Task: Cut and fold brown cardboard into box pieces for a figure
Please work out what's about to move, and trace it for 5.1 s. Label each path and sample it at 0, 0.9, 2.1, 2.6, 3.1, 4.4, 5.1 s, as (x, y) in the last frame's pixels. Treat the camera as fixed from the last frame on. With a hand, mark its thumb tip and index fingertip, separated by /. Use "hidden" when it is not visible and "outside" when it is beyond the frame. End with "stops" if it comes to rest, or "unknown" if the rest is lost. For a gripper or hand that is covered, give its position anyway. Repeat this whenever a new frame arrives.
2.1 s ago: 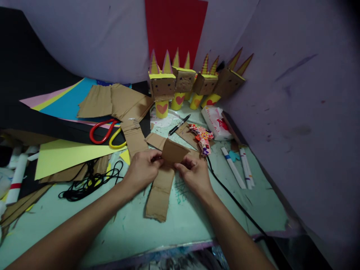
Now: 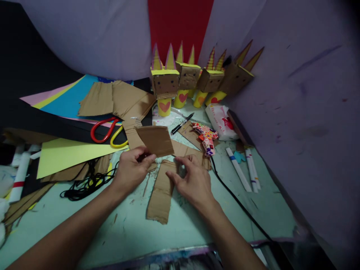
ribbed brown cardboard strip: (133, 137) (133, 137) (133, 137) (133, 137) (133, 137) (140, 134) (174, 161)
short creased cardboard piece: (156, 140) (154, 137) (122, 128) (116, 127) (110, 127) (106, 139) (106, 139)
long smooth cardboard strip: (182, 151) (182, 151) (182, 151) (174, 147) (188, 159) (184, 158) (172, 170)
cardboard strip with torn edge: (162, 191) (155, 194) (174, 198) stops
left hand: (154, 155)/(151, 160) (154, 155)/(151, 162) (124, 144)/(122, 149) unknown
right hand: (171, 171)/(175, 160) (175, 174)/(180, 175) (191, 160)/(192, 156) (178, 153)/(184, 149) (186, 144)/(187, 151) (182, 148)/(183, 151) (176, 150)/(173, 142)

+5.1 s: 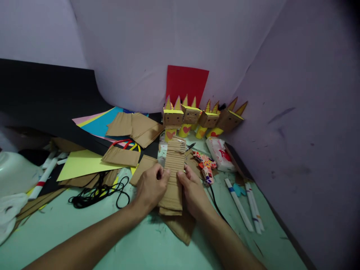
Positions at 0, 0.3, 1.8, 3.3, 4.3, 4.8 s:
ribbed brown cardboard strip: (173, 175) (179, 171) (192, 181) (173, 183) (203, 162) (198, 164)
short creased cardboard piece: (121, 156) (121, 156) (121, 156) (121, 156) (121, 156) (129, 159)
long smooth cardboard strip: (171, 187) (178, 181) (202, 170) (185, 168) (227, 153) (221, 154)
left hand: (169, 170)/(162, 177) (174, 171)/(174, 177) (193, 215)/(188, 224) (149, 157)/(142, 163) (69, 137)/(73, 140) (126, 158)/(126, 154)
right hand: (176, 170)/(175, 164) (181, 169)/(179, 162) (210, 156)/(198, 157) (175, 179)/(175, 170) (203, 160)/(211, 156) unknown

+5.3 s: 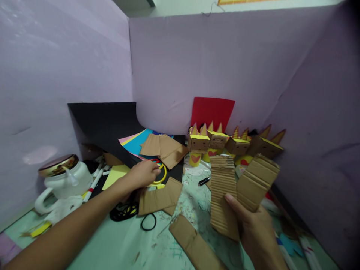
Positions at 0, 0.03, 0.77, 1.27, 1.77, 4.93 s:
ribbed brown cardboard strip: (224, 197) (223, 196) (220, 198) (230, 203) (231, 199) (214, 200)
long smooth cardboard strip: (253, 188) (251, 188) (242, 187) (251, 188) (255, 186) (225, 179)
red and yellow scissors: (158, 169) (158, 168) (161, 178) (164, 187) (168, 198) (144, 195)
right hand: (226, 193)/(231, 188) (226, 193)/(231, 188) (225, 195)/(224, 187) (238, 203)/(230, 188) (239, 200)/(234, 187) (220, 192)/(214, 187)

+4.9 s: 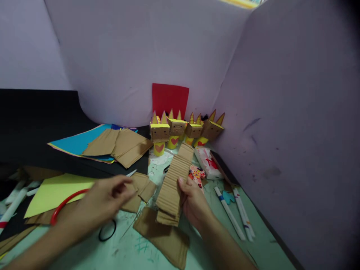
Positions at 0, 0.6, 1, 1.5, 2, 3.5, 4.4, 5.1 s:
ribbed brown cardboard strip: (173, 186) (169, 190) (171, 187) (176, 182) (200, 201) (184, 180) (185, 180) (206, 177)
long smooth cardboard strip: (182, 164) (180, 164) (186, 163) (194, 164) (197, 194) (147, 177) stops
cardboard strip with torn edge: (163, 235) (163, 235) (163, 235) (163, 235) (163, 235) (163, 235) (161, 217) (157, 232)
left hand: (135, 190)/(135, 188) (169, 203)/(162, 210) (167, 208)/(163, 209) (156, 199)/(153, 205) (141, 205)/(149, 210) (139, 184)/(136, 174) (146, 216)/(150, 224) (137, 216)/(148, 219)
right hand: (177, 177)/(173, 174) (165, 193)/(164, 185) (168, 188)/(168, 182) (172, 185)/(174, 181) (190, 184)/(194, 193) (188, 184)/(185, 175) (190, 184)/(185, 176) (204, 175)/(205, 174)

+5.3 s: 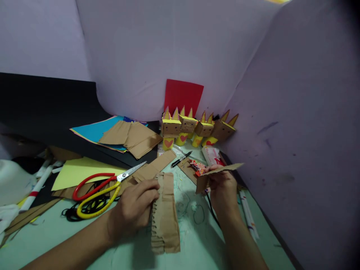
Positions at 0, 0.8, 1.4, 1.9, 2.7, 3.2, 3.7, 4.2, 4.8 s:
ribbed brown cardboard strip: (214, 173) (196, 182) (189, 181) (187, 182) (187, 184) (182, 183) (178, 185) (178, 180) (178, 178)
short creased cardboard piece: (132, 182) (132, 182) (132, 182) (132, 182) (132, 182) (132, 182) (132, 182) (132, 182) (147, 180)
long smooth cardboard strip: (154, 167) (154, 167) (154, 167) (147, 153) (131, 152) stops
cardboard strip with torn edge: (165, 214) outside outside outside hidden hidden hidden hidden hidden
small cardboard offcut: (158, 182) (158, 182) (158, 182) (158, 182) (161, 186) (137, 214) (121, 200) (114, 239) (114, 239)
left hand: (152, 196)/(162, 198) (146, 195)/(145, 194) (154, 200)/(163, 188) (134, 164)/(144, 159) (159, 186)/(163, 190) (138, 208)/(140, 205) (132, 186)/(128, 186) (127, 189)/(136, 184) (152, 178)/(154, 169)
right hand: (210, 171)/(211, 170) (200, 177)/(198, 173) (194, 182)/(190, 176) (191, 183)/(187, 177) (191, 184)/(188, 178) (187, 186)/(185, 181) (181, 188)/(180, 181) (182, 184)/(182, 178) (181, 181)/(183, 177)

